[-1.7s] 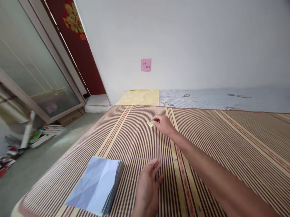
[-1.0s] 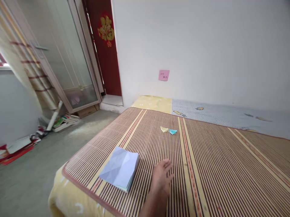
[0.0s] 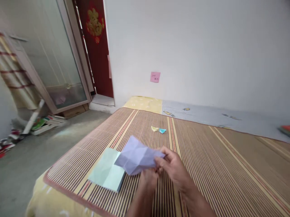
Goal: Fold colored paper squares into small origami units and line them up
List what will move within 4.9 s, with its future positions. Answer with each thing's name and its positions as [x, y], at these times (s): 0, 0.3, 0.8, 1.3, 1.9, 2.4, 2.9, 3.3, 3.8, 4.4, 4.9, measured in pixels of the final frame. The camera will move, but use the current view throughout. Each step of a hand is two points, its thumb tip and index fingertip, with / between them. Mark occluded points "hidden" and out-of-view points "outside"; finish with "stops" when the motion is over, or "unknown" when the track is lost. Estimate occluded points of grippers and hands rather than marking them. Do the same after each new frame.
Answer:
lavender paper square: [138, 157] [180, 160] [181, 161] [170, 159] [178, 164] [187, 167] [184, 163] [183, 163] [179, 165] [178, 176] [180, 163]
left hand: [154, 152]/[158, 152] [157, 148]/[166, 150] [162, 151]/[162, 154] [177, 166]/[170, 155] [178, 163]/[176, 172] [184, 165]/[182, 165] [177, 160]/[176, 169] [186, 166]/[179, 159] [167, 157]/[167, 152] [190, 170]/[184, 163] [184, 167]/[181, 160]
right hand: [154, 157]/[157, 160] [197, 161]/[198, 164] [197, 159]/[197, 163] [185, 167]/[187, 175] [190, 166]/[189, 171] [195, 162]/[194, 166] [192, 167]/[189, 167] [191, 167]/[193, 168] [199, 166]/[194, 168] [190, 167]/[183, 169] [195, 169]/[188, 169]

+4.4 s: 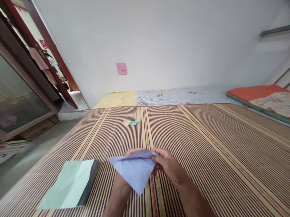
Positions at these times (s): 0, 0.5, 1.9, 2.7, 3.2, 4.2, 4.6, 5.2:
lavender paper square: [136, 169] [138, 155] [150, 158] [132, 146] [143, 155] [137, 146] [137, 147] [144, 158]
left hand: [144, 160]/[144, 153] [144, 157]/[143, 150] [142, 155]/[142, 158] [128, 149]/[128, 154] [138, 153]/[138, 158] [137, 152]/[139, 154] [140, 153]/[142, 157] [132, 150]/[132, 153]
right hand: [149, 155]/[145, 158] [150, 156]/[147, 158] [157, 147]/[159, 152] [157, 148]/[156, 154] [152, 148]/[149, 144] [147, 155]/[147, 159] [148, 150]/[150, 147] [153, 153]/[156, 156]

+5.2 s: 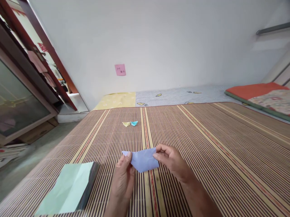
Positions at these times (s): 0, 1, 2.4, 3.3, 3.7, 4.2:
lavender paper square: [143, 160] [147, 160] [142, 156] [143, 158] [143, 154] [140, 154]
left hand: [131, 151]/[131, 155] [140, 156]/[143, 156] [147, 158]/[146, 154] [149, 161]/[150, 154] [145, 159]/[142, 152] [134, 155]/[136, 151]
right hand: [153, 154]/[156, 157] [157, 151]/[155, 153] [155, 150]/[151, 151] [152, 158]/[150, 159] [154, 157]/[150, 161] [152, 158]/[146, 164]

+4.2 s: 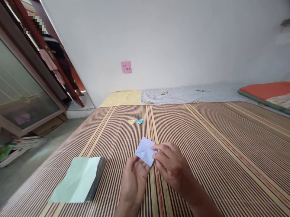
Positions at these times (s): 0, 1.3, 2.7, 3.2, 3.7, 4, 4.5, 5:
lavender paper square: [146, 151] [147, 154] [151, 161] [146, 156] [150, 161] stops
left hand: [141, 152]/[142, 148] [150, 155]/[152, 151] [149, 158]/[148, 160] [146, 154]/[141, 155] [147, 156]/[145, 157] [146, 157]/[145, 158] [144, 156]/[141, 157] [144, 156]/[142, 158]
right hand: [159, 157]/[153, 162] [154, 151]/[155, 154] [155, 153]/[151, 157] [148, 159]/[154, 165] [151, 164]/[160, 170] [150, 165]/[160, 170] [150, 158]/[155, 165] [149, 157]/[152, 164]

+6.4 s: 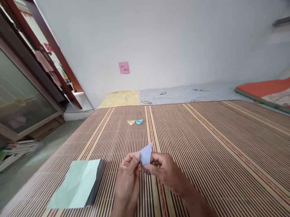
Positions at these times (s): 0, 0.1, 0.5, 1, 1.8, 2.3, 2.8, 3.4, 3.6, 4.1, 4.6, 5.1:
lavender paper square: [146, 154] [145, 153] [148, 155] [154, 160] [149, 158] [153, 161] [157, 157] [148, 162] [147, 163] [146, 165] [150, 161] [158, 162]
left hand: [141, 152]/[140, 157] [140, 152]/[139, 155] [143, 153]/[142, 156] [148, 156]/[146, 159] [145, 156]/[143, 154] [147, 154]/[149, 162] [154, 159]/[150, 152] [146, 163]/[147, 150] [145, 164]/[147, 155] [145, 166]/[146, 152] [150, 162]/[152, 155] [156, 161]/[150, 159]
right hand: [145, 166]/[145, 171] [145, 166]/[148, 171] [150, 157]/[152, 161] [158, 145]/[165, 160] [151, 157]/[150, 160] [149, 158]/[144, 158] [155, 155]/[151, 153] [150, 159]/[149, 155] [149, 160]/[149, 159] [149, 160]/[146, 161] [155, 158]/[152, 161] [156, 149]/[156, 157]

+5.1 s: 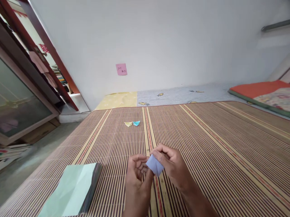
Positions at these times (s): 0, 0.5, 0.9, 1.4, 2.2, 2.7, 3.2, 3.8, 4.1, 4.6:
lavender paper square: [155, 165] [145, 157] [144, 160] [148, 167] [157, 167] [144, 151] [143, 155] [142, 156] [140, 157] [142, 159]
left hand: [153, 164]/[147, 162] [143, 160]/[144, 157] [141, 159]/[142, 156] [145, 159]/[142, 153] [155, 165]/[152, 174] [140, 156]/[141, 162] [139, 156]/[139, 154] [137, 159]/[137, 158] [138, 157]/[138, 160] [141, 159]/[137, 162]
right hand: [152, 151]/[152, 160] [152, 157]/[145, 150] [148, 155]/[148, 162] [148, 161]/[151, 166] [152, 151]/[160, 165] [150, 153]/[151, 160] [151, 154]/[151, 159] [149, 157]/[149, 161] [148, 159]/[148, 164] [146, 158]/[148, 164]

